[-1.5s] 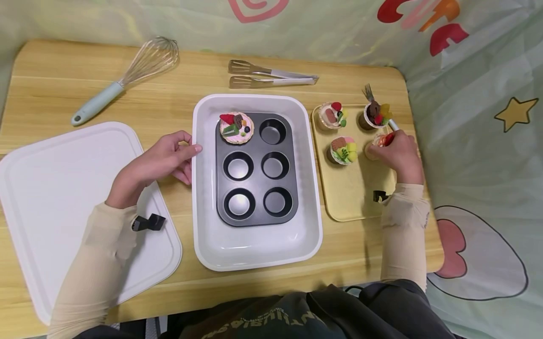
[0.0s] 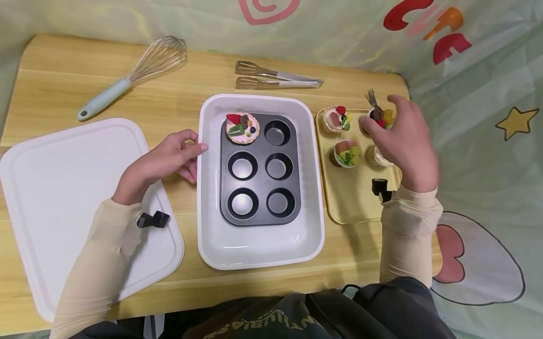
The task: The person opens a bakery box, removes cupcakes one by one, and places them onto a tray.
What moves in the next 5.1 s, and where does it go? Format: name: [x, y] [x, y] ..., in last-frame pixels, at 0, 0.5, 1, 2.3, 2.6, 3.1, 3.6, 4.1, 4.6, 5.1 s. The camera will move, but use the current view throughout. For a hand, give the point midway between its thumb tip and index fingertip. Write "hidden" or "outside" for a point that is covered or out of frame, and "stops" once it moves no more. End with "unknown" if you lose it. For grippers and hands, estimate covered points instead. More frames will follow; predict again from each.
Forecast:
pink frosted cupcake with strawberry, leaf and blueberry: [243, 128] [243, 128] [243, 128] [238, 126] [240, 126] [240, 123] [244, 118] [307, 112] [354, 141] [362, 171]
right hand: [383, 104] [301, 87] [243, 107] [244, 127] [245, 128] [246, 130] [251, 125] [308, 112] [355, 140] [365, 172]

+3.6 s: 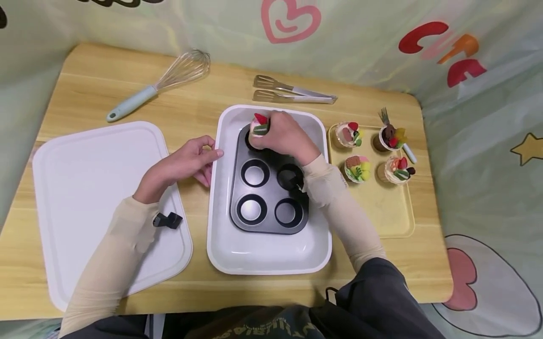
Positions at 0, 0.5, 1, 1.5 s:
pink frosted cupcake with strawberry, leaf and blueberry: [260, 127] [321, 125] [365, 154] [373, 185]
right hand: [266, 134] [322, 125] [366, 153] [375, 186]

